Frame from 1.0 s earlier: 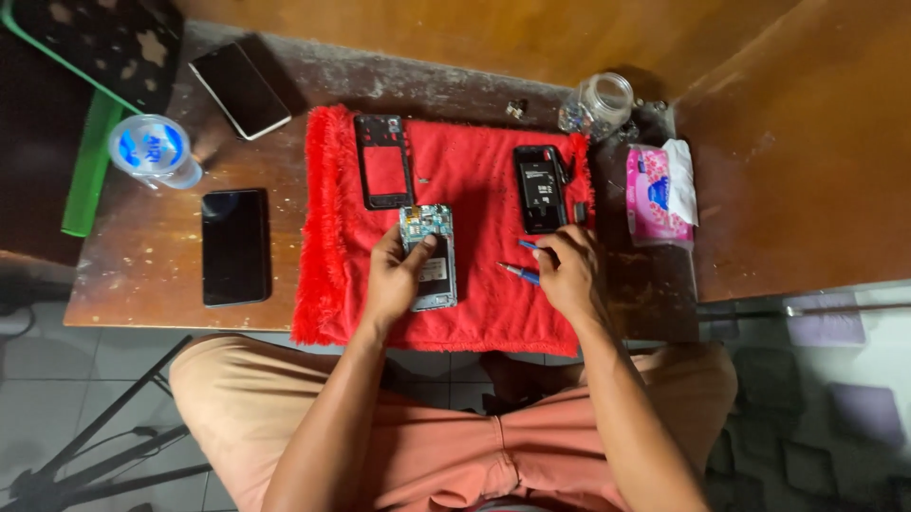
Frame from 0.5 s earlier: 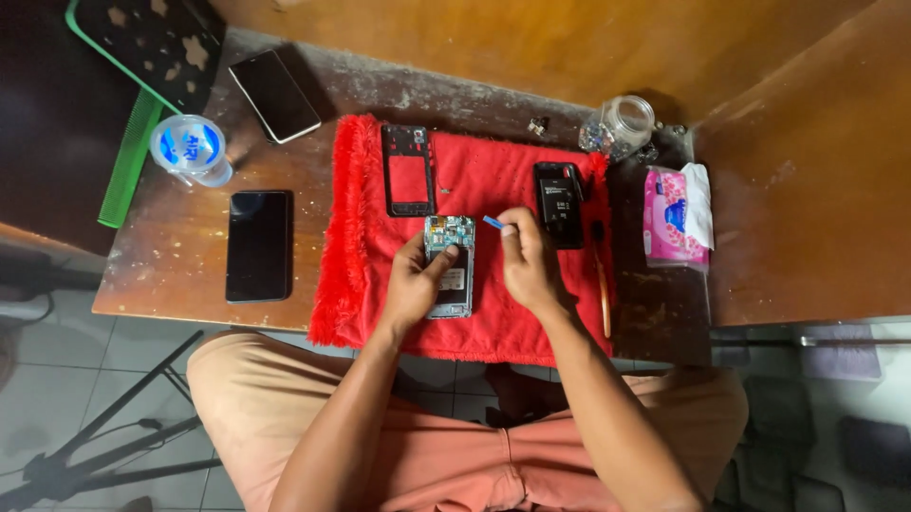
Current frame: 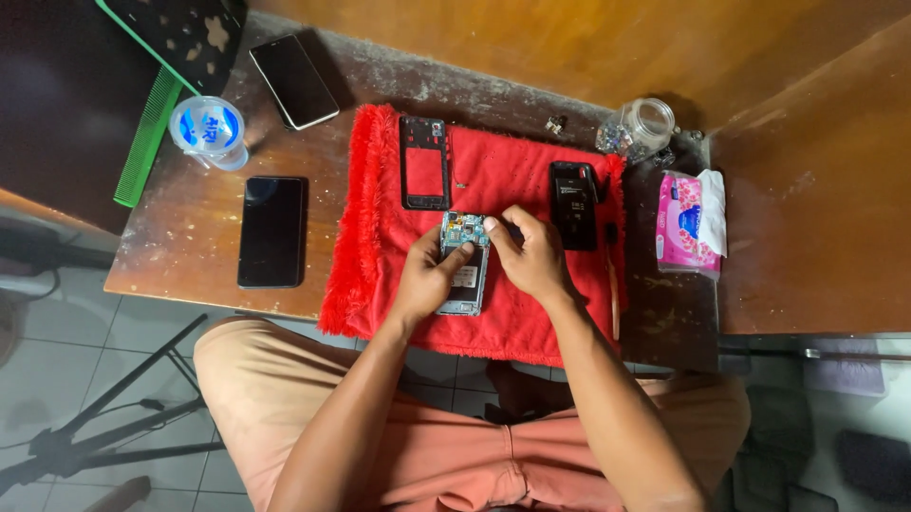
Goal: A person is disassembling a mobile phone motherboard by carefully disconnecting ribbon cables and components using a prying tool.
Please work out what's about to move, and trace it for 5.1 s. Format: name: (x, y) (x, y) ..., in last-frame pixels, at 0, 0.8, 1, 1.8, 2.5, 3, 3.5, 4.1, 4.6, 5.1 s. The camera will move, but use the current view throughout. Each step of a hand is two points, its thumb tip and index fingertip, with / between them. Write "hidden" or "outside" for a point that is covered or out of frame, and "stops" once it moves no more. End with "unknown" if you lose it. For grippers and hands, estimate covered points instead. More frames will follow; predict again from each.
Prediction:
blue plastic prying tool: hidden hidden hidden hidden (517, 218) (497, 226) (500, 230) (502, 236) (499, 235) (517, 213)
left hand: (473, 245)/(473, 239) (472, 252)/(456, 200) (468, 251)/(456, 201) (474, 254)/(451, 215) (467, 247)/(450, 220) (468, 247)/(450, 220) (473, 252)/(451, 217) (477, 257)/(452, 219) (467, 251)/(451, 228) (463, 247)/(448, 227)
right hand: (486, 222)/(494, 233) (493, 223)/(497, 244) (490, 225)/(492, 243) (488, 232)/(491, 238) (518, 220)/(517, 214) (482, 226)/(482, 220) (486, 233)/(484, 241) (485, 230)/(483, 229) (484, 231)/(479, 227) (493, 226)/(492, 213)

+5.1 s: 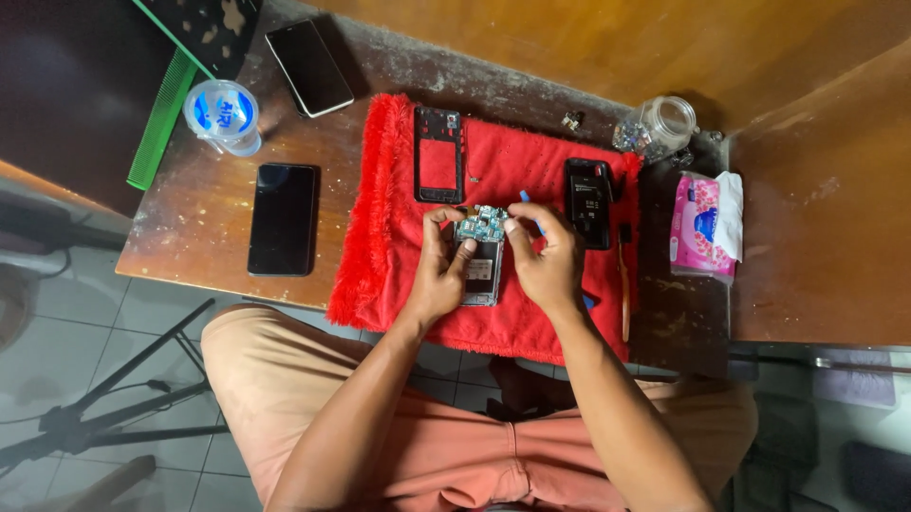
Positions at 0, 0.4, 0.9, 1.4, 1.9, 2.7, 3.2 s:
opened phone chassis: (481, 262) (482, 261) (484, 261) (480, 258) (478, 256) (475, 244) (478, 245)
blue-green phone motherboard: (481, 223) (482, 225) (483, 226) (480, 219) (477, 217) (470, 206) (472, 210)
blue plastic prying tool: (532, 210) (527, 213) (522, 212) (529, 208) (495, 229) (513, 234) (528, 215)
left hand: (475, 243)/(461, 222) (478, 243)/(468, 209) (480, 244)/(464, 215) (461, 231)/(456, 218) (457, 228)/(454, 217) (452, 218)/(452, 209) (457, 216)/(456, 207)
right hand: (507, 222)/(507, 210) (506, 218)/(504, 211) (512, 217)/(507, 214) (524, 215)/(509, 209) (495, 230)/(489, 222) (506, 232)/(502, 225) (511, 224)/(511, 209)

